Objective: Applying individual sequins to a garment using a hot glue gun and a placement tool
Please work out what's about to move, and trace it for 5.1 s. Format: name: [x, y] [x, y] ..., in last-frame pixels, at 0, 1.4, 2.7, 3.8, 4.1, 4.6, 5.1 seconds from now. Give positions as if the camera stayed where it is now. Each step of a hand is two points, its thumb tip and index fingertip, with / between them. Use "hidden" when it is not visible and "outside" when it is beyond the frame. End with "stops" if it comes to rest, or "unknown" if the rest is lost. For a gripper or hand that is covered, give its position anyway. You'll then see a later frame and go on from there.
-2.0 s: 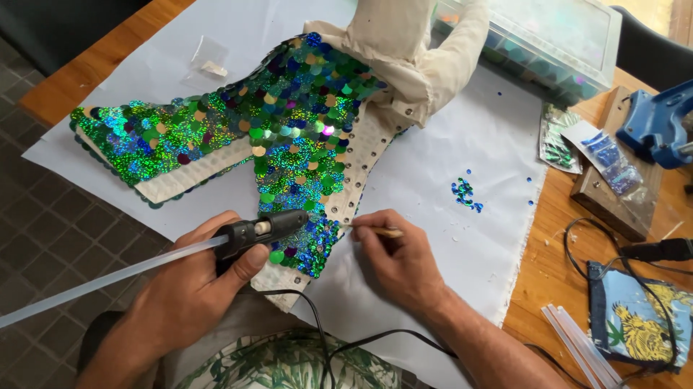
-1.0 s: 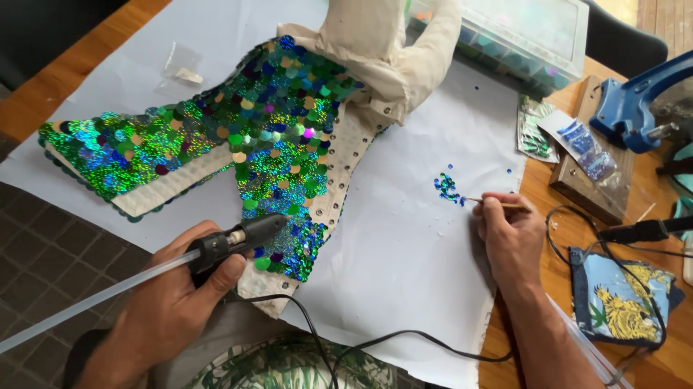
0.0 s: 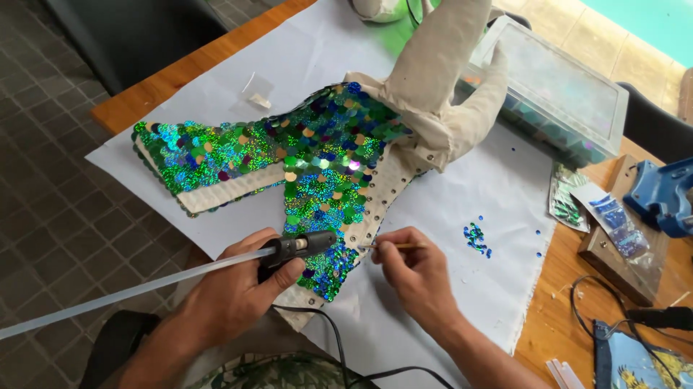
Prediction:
black hot glue gun: [295, 247] [310, 239] [319, 244] [295, 246] [283, 244] [289, 245] [299, 243]
thin wooden placement tool: [394, 246] [384, 248] [381, 247] [389, 243] [524, 236] [524, 263] [506, 263]
left hand: [300, 260]/[280, 273] [320, 252]/[291, 262] [327, 254]/[293, 269] [300, 257]/[284, 267] [286, 257]/[280, 262] [293, 258]/[281, 269] [301, 256]/[296, 256]
right hand: [382, 244]/[376, 245] [372, 245]/[365, 247] [370, 245]/[363, 241] [379, 241]/[371, 237] [510, 224]/[507, 230] [510, 257]/[504, 256] [485, 255]/[481, 252]

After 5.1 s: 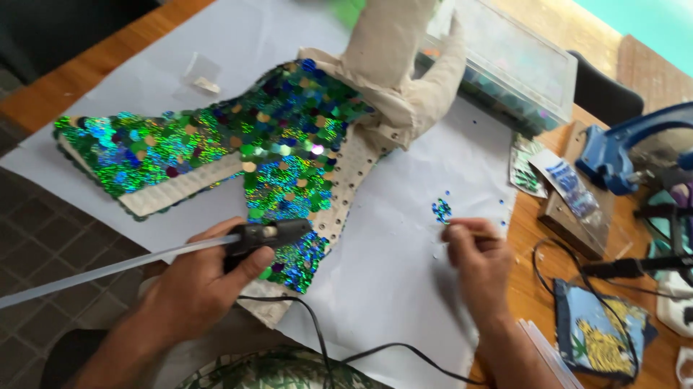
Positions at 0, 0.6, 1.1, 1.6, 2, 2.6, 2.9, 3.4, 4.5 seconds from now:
black hot glue gun: [264, 236] [286, 234] [291, 235] [290, 235] [278, 233] [263, 244] [257, 243] [262, 237] [297, 236]
thin wooden placement tool: [474, 233] [369, 225] [368, 226] [362, 228] [355, 229] [352, 230] [438, 216] [491, 234] [369, 230]
left hand: [267, 250]/[262, 249] [292, 245]/[279, 251] [298, 249]/[277, 258] [298, 248]/[275, 257] [284, 247]/[269, 253] [268, 256]/[257, 266] [261, 255]/[254, 263] [265, 251]/[257, 261] [301, 251]/[283, 252]
right hand: [454, 228]/[450, 226] [352, 224]/[347, 227] [350, 226]/[345, 228] [347, 229]/[341, 231] [341, 231]/[336, 232] [340, 232]/[333, 234] [424, 216]/[420, 215] [479, 228]/[473, 229] [355, 231]/[349, 233]

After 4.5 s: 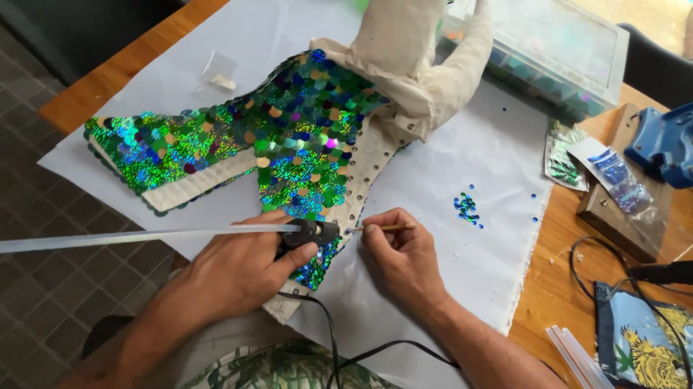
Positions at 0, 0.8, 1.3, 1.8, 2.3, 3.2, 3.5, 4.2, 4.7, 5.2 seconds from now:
black hot glue gun: [310, 232] [291, 231] [275, 239] [260, 235] [278, 234] [312, 229] [314, 233] [303, 233] [281, 238] [252, 232]
thin wooden placement tool: [386, 227] [374, 230] [366, 233] [534, 229] [517, 237] [400, 224] [396, 227] [377, 236] [373, 237] [576, 236]
left hand: [313, 247]/[297, 248] [295, 245]/[280, 252] [278, 252]/[272, 261] [264, 251]/[249, 266] [280, 248]/[279, 251] [314, 242]/[295, 249] [317, 247]/[293, 256] [306, 250]/[285, 255] [284, 251]/[274, 257] [256, 247]/[247, 259]
right hand: [370, 227]/[364, 229] [357, 230]/[351, 232] [354, 235]/[347, 235] [517, 220]/[511, 220] [503, 232]/[498, 230] [385, 223]/[380, 223] [380, 227]/[375, 228] [362, 236]/[356, 236] [359, 237]/[354, 237] [555, 229]/[557, 225]

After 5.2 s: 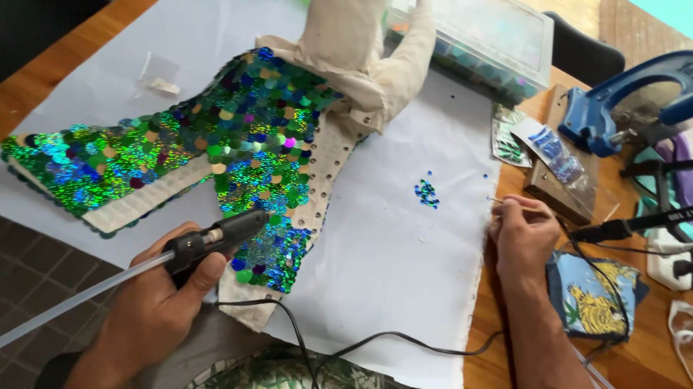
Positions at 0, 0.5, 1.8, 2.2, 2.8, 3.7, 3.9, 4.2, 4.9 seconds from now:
black hot glue gun: [211, 240] [217, 237] [263, 229] [255, 232] [222, 246] [215, 242] [219, 240] [247, 236] [265, 229]
thin wooden placement tool: [522, 207] [519, 205] [334, 217] [329, 218] [329, 214] [466, 203] [467, 202] [426, 204] [341, 215]
small blue sequin: [488, 198] [487, 199] [300, 221] [298, 223] hidden hidden hidden hidden hidden
left hand: [218, 255]/[209, 269] [223, 254]/[217, 266] [271, 241]/[247, 249] [260, 245]/[259, 245] [227, 259]/[214, 281] [222, 259]/[230, 263] [223, 255]/[226, 267] [250, 251]/[242, 255] [271, 243]/[254, 248]
right hand: [504, 203]/[505, 199] [501, 204]/[500, 198] [316, 220]/[311, 224] [312, 221]/[307, 227] [309, 218]/[304, 221] [454, 200]/[449, 202] [455, 201]/[450, 201] [411, 202]/[408, 204] [324, 217]/[320, 221]

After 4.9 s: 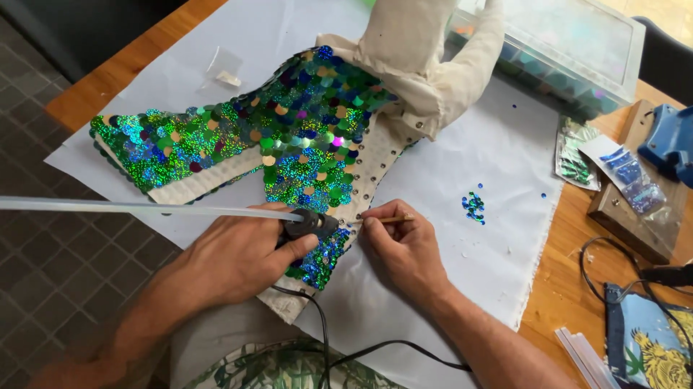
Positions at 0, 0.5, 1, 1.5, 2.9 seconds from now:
black hot glue gun: [310, 225] [307, 228] [293, 232] [265, 238] [283, 241]
thin wooden placement tool: [384, 219] [380, 223] [371, 225] [411, 214] [471, 222]
left hand: [315, 239]/[297, 241] [313, 242]/[292, 247] [297, 248]/[278, 257] [269, 253]/[256, 266] [285, 258]/[280, 249]
right hand: [368, 220]/[363, 223] [363, 222]/[358, 225] [355, 228]/[349, 227] [389, 212]/[384, 209] [454, 218]/[452, 220]

